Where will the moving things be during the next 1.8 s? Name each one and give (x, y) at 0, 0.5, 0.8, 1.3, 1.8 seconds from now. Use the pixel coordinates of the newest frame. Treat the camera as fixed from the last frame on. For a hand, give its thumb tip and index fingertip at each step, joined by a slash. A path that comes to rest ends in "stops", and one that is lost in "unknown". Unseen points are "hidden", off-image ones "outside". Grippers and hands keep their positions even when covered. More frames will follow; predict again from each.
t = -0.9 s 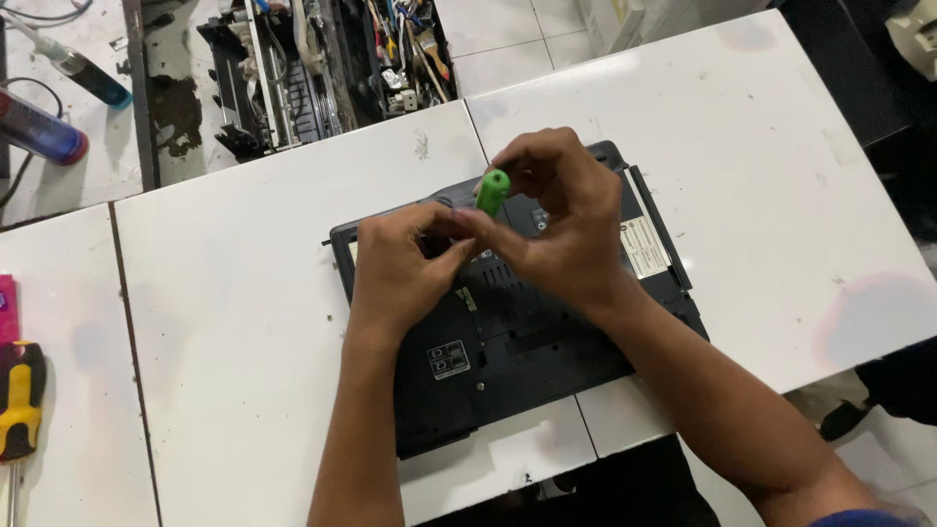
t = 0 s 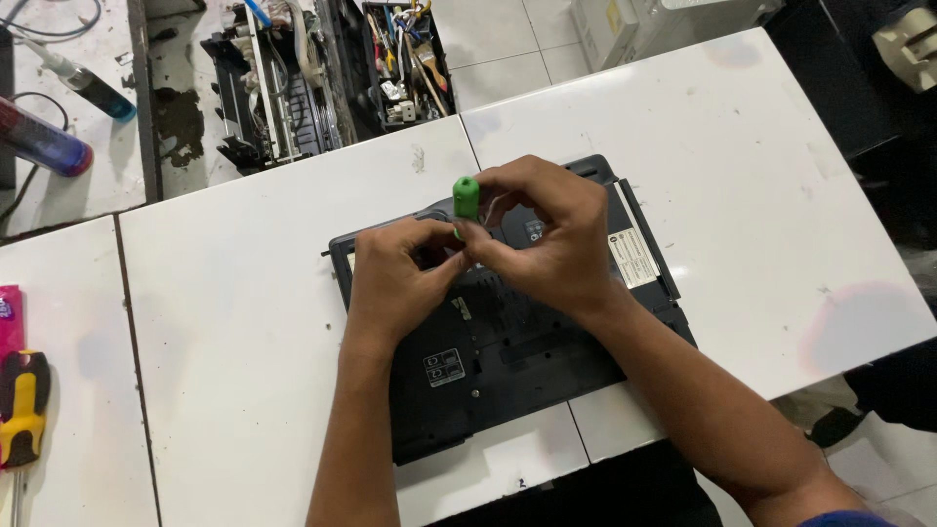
right hand: (458, 216)/(469, 185) (452, 226)/(476, 167) (468, 221)/(478, 160) (464, 215)/(471, 164) (458, 219)/(468, 166)

